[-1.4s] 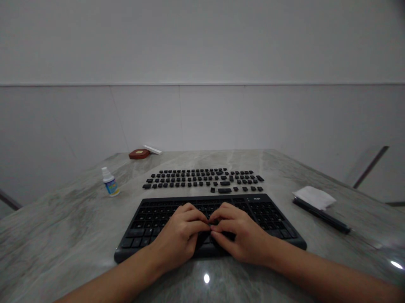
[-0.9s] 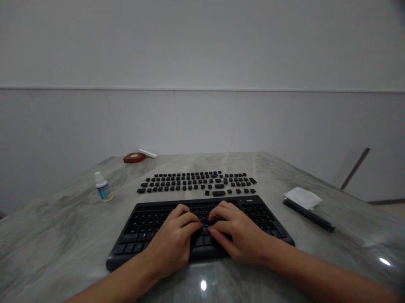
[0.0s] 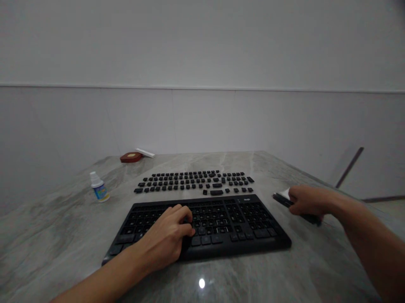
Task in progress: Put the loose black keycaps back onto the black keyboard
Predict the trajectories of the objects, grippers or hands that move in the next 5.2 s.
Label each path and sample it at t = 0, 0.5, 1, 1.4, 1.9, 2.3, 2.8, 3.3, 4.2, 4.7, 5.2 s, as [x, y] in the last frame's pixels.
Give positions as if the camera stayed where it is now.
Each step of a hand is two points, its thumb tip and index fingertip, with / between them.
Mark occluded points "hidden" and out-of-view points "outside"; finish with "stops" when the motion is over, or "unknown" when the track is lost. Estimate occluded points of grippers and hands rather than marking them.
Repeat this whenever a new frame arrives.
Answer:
long black pry tool: [296, 209] [213, 210] [204, 221] [215, 208] [201, 214] [201, 215] [201, 215] [200, 233] [224, 217] [208, 231] [221, 204]
left hand: [180, 231]/[194, 238] [203, 238]/[202, 213] [199, 232]/[200, 237] [193, 223]/[194, 231] [187, 230]/[189, 238] [188, 233]/[190, 241] [188, 234]/[191, 238] [185, 239]/[191, 237] [191, 230]/[195, 232] [184, 228]/[194, 234] [187, 219]/[190, 228]
right hand: [294, 211]/[298, 209] [212, 225]/[214, 222] [204, 240]/[211, 228] [208, 225]/[215, 211] [208, 234]/[200, 209] [203, 230]/[196, 213] [205, 232]/[195, 217] [206, 243]/[194, 238] [219, 220]/[222, 226] [220, 237]/[210, 235] [224, 211]/[217, 206]

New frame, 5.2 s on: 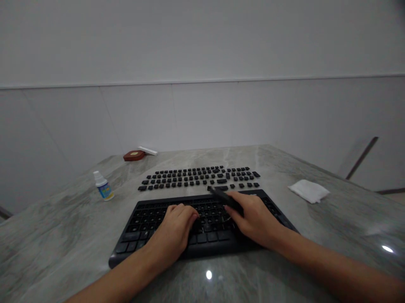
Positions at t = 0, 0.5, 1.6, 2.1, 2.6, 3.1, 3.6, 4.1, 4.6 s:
long black pry tool: [227, 200] [284, 195] [287, 204] stops
small black keycap: hidden hidden [206, 222] [199, 220] [198, 219] [197, 229] stops
left hand: [192, 215]/[196, 224] [191, 215]/[196, 223] [200, 223]/[205, 223] [193, 219]/[198, 221] [184, 217]/[196, 220] [181, 226]/[199, 232] [184, 226]/[200, 233] [181, 224]/[198, 227] [180, 226]/[199, 230]
right hand: [230, 207]/[222, 202] [291, 199]/[290, 204] [211, 221]/[207, 223] [202, 220]/[199, 223] [203, 228]/[202, 225] [204, 231]/[202, 238] [211, 233]/[200, 235] [205, 230]/[200, 234] [205, 229]/[200, 233]

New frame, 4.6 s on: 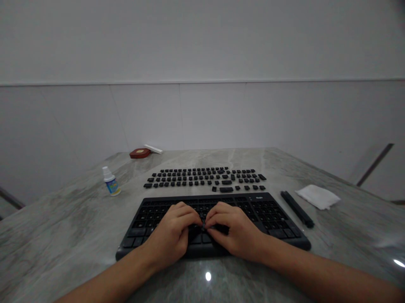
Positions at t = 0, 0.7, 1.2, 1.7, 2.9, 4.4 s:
small black keycap: [204, 227] [207, 227] [207, 227] [205, 224] [206, 219] [205, 217]
left hand: [186, 224]/[204, 229] [190, 226]/[208, 233] [193, 226]/[207, 234] [192, 224]/[207, 234] [201, 220]/[205, 221] [198, 218]/[203, 219]
right hand: [210, 229]/[205, 233] [217, 226]/[210, 229] [219, 221]/[210, 222] [213, 228]/[201, 224] [210, 227]/[202, 217] [210, 220]/[206, 220]

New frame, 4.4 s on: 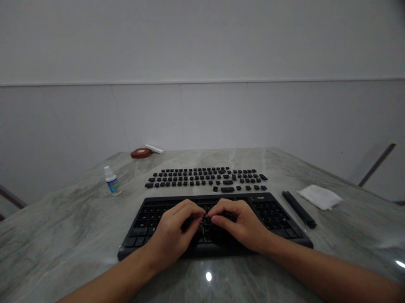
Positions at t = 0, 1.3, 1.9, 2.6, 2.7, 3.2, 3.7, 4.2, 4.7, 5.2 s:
small black keycap: [207, 217] [205, 225] [206, 226] [207, 228] [207, 228] [208, 228] [210, 228] [213, 230] stops
left hand: [200, 218]/[205, 219] [189, 218]/[202, 225] [193, 222]/[209, 231] [194, 223]/[211, 233] [194, 224]/[211, 233] [202, 225]/[207, 240] [203, 236]/[209, 231] [206, 261]/[209, 227] [201, 262]/[206, 232] [201, 263]/[205, 234]
right hand: [212, 220]/[208, 220] [207, 230]/[204, 233] [208, 230]/[205, 234] [212, 228]/[207, 234] [216, 223]/[209, 229] [213, 231]/[210, 241] [220, 224]/[215, 231] [255, 190]/[261, 195] [259, 193]/[261, 197] [221, 187]/[219, 185]

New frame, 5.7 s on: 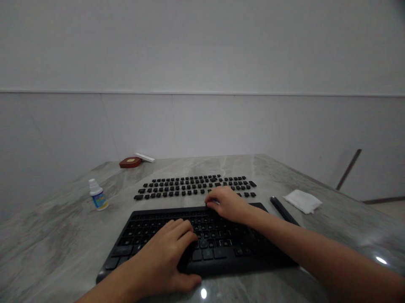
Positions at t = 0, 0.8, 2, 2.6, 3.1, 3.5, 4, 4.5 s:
small black keycap: [208, 205] hidden hidden hidden [210, 239] [209, 244] stops
left hand: [192, 279]/[197, 247] [196, 278]/[204, 244] [196, 277]/[209, 241] [196, 277]/[208, 244] [196, 278]/[207, 244] [196, 279]/[208, 246] [196, 276]/[207, 244] [198, 276]/[214, 250]
right hand: [210, 206]/[206, 207] [225, 231]/[214, 232] [215, 241]/[209, 244] [214, 245]/[209, 241] [216, 241]/[212, 239] [213, 246]/[209, 246] [224, 233]/[214, 236] [229, 251]/[213, 255]

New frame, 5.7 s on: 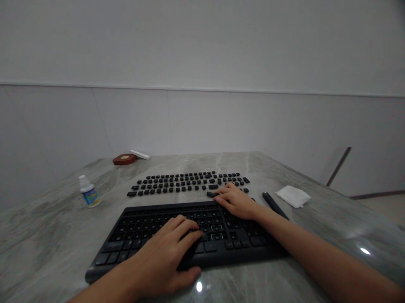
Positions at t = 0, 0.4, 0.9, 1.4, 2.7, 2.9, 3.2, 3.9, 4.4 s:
wide black keycap: [212, 194] [217, 192] [215, 189] [213, 187] [215, 223] [215, 219] [211, 217] [214, 223] [217, 225]
left hand: [190, 268]/[205, 237] [189, 267]/[204, 237] [188, 267]/[204, 236] [189, 270]/[204, 237] [205, 227]/[214, 223] [205, 227]/[214, 215] [201, 221]/[207, 214] [213, 231]/[210, 224] [212, 227]/[213, 228]
right hand: [216, 199]/[216, 207] [223, 196]/[219, 199] [221, 194]/[216, 191] [216, 191]/[218, 191] [219, 231]/[216, 223] [221, 224]/[216, 222] [220, 226]/[215, 219] [225, 224]/[226, 230] [224, 228]/[221, 222]

